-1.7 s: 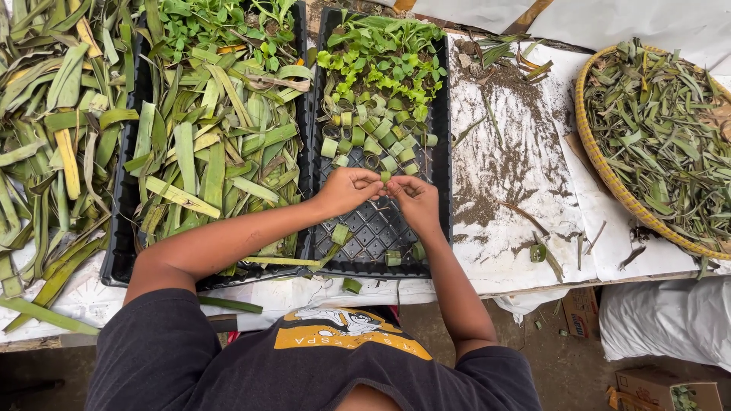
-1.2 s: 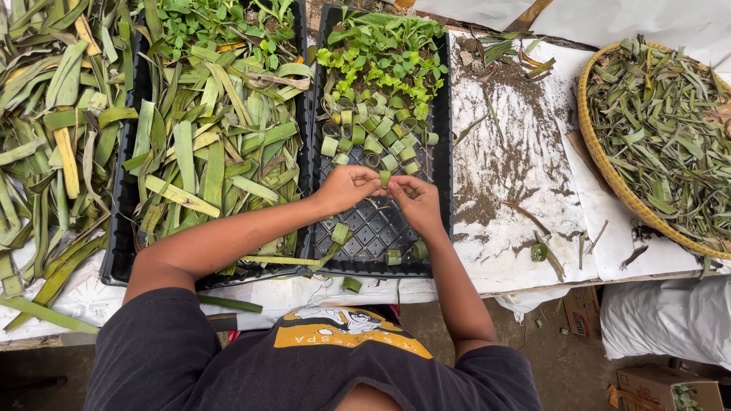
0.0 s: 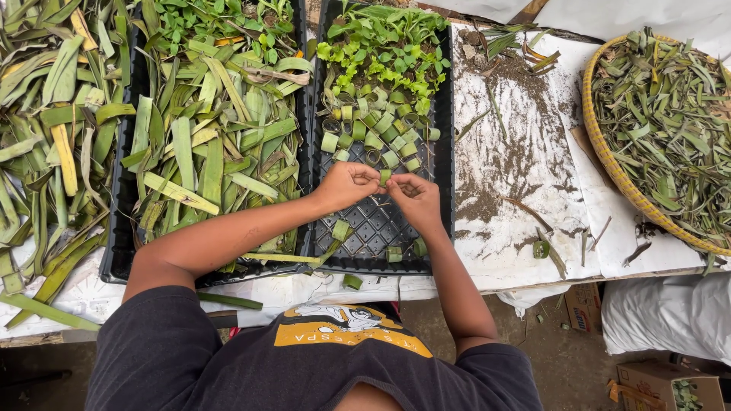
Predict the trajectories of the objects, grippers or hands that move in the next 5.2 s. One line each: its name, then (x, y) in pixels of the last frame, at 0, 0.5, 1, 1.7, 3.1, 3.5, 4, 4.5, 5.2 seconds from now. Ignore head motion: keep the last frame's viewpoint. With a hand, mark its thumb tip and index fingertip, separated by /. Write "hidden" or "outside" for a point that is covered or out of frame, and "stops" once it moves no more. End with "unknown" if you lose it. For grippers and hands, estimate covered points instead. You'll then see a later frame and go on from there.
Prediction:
small rolled green leaf ring: (385, 177) (384, 178) (384, 180) (384, 183) (385, 182) (370, 177) (368, 171) stops
pale yellow-green leaf strip: (182, 193) (182, 193) (182, 193) (182, 193) (182, 193) (178, 192) (127, 214) stops
left hand: (379, 187)/(385, 179) (382, 189)/(386, 180) (384, 190)/(383, 181) (382, 190)/(381, 184) (382, 190)/(382, 183) (367, 166)/(375, 159) (310, 147)/(295, 144) (287, 173)/(280, 151) (283, 151)/(281, 142)
right hand: (388, 182)/(387, 178) (384, 183)/(385, 179) (382, 186)/(385, 183) (384, 191)/(388, 188) (381, 191)/(387, 188) (398, 176)/(402, 177) (366, 202)/(363, 194) (383, 193)/(376, 186) (396, 165)/(397, 148)

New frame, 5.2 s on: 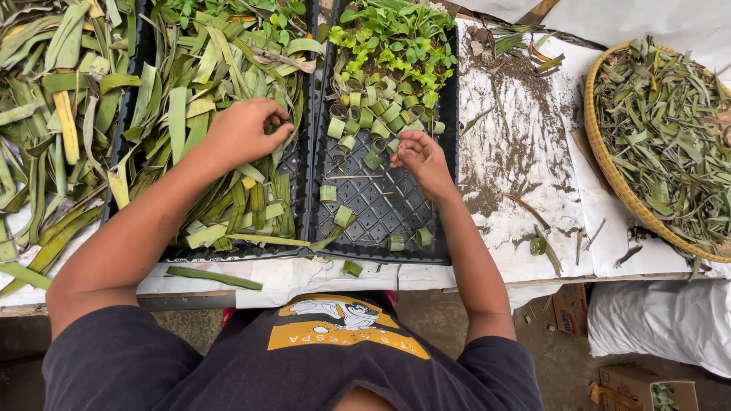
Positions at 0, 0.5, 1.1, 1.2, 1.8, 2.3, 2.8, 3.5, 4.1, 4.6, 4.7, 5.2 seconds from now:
green leaf ring with a loose tail: (344, 217) (344, 217) (354, 191) (372, 167) (380, 175) stops
left hand: (288, 128)/(286, 120) (245, 118)/(242, 78) (278, 135)/(272, 106) (278, 136)/(272, 107) (280, 137)/(274, 108) (278, 138)/(272, 112) (279, 137)/(272, 112) (280, 139)/(273, 113) (273, 138)/(273, 113) (246, 99)/(258, 90) (241, 87)/(244, 80) (228, 73)/(226, 47)
right hand: (400, 151)/(401, 134) (377, 173)/(377, 164) (350, 193)/(351, 181) (376, 188)/(361, 170) (381, 229)/(377, 202) (409, 204)/(413, 186) (433, 184)/(440, 173) (417, 200)/(420, 202) (424, 207)/(424, 200) (431, 201)/(433, 198) (431, 199)/(433, 198) (418, 192)/(414, 182)

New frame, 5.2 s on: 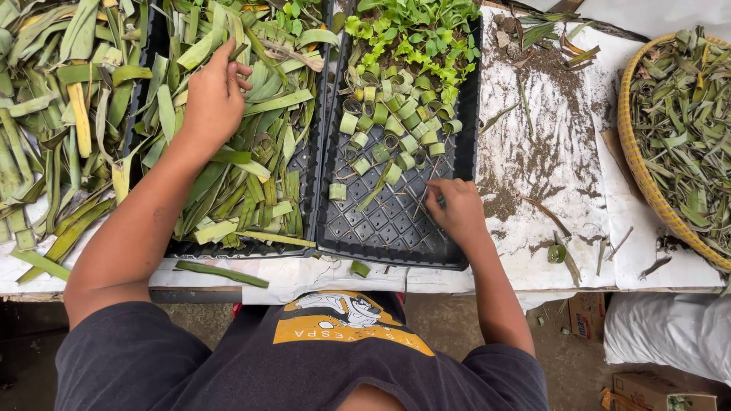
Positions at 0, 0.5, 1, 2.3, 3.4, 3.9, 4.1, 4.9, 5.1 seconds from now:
flexible green leaf strip: hidden hidden (257, 86) (265, 60) (334, 120) (394, 118) stops
left hand: (235, 68)/(234, 40) (219, 81)/(236, 41) (273, 116)/(263, 128) (257, 77)/(260, 75) (328, 97)/(334, 85) (374, 126)/(376, 127) (383, 123)/(383, 117) (387, 115)/(391, 113) (388, 121)/(391, 119)
right hand: (430, 194)/(427, 183) (416, 188)/(416, 183) (410, 191)/(410, 187) (313, 101)/(306, 49) (348, 145)/(344, 138) (394, 120)/(390, 125) (397, 123)/(397, 132) (399, 131)/(389, 114) (398, 129)/(395, 129)

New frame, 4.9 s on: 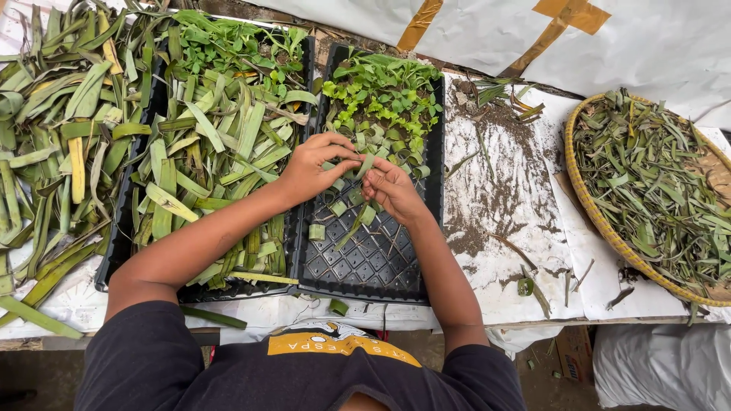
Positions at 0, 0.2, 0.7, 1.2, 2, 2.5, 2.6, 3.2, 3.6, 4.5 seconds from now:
flexible green leaf strip: (367, 164) (367, 164) (364, 171) (351, 160) (356, 173) stops
left hand: (354, 159)/(358, 157) (356, 164)/(359, 163) (361, 182)/(362, 183) (344, 151)/(348, 141) (353, 165)/(352, 162) (353, 171)/(355, 169) (354, 171)/(355, 169) (350, 167)/(358, 171) (352, 172)/(358, 166) (355, 167)/(356, 168)
right hand: (368, 174)/(360, 160) (369, 172)/(366, 172) (367, 176)/(362, 173) (373, 171)/(366, 165) (360, 180)/(361, 184) (360, 176)/(363, 168) (361, 177)/(363, 169) (367, 175)/(361, 166) (362, 173)/(358, 175) (363, 173)/(368, 166)

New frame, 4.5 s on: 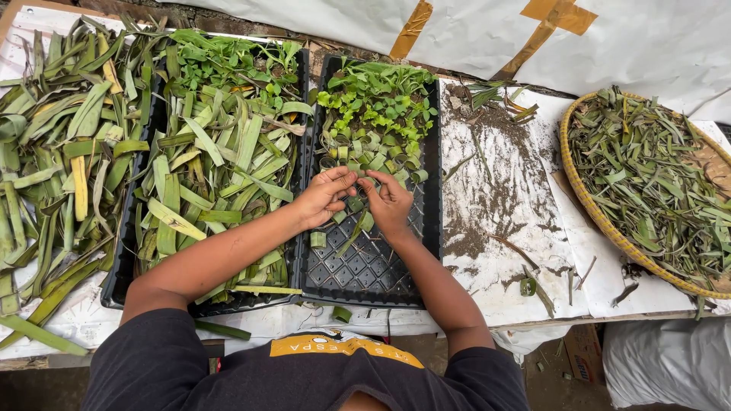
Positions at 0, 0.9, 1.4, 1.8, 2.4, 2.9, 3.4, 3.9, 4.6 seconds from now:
right hand: (362, 181)/(367, 174) (369, 177)/(367, 170) (374, 176)/(371, 178) (366, 179)/(364, 179) (373, 176)/(368, 179) (371, 175)/(366, 177) (377, 175)/(380, 166) (368, 178)/(383, 165) (365, 178)/(371, 170)

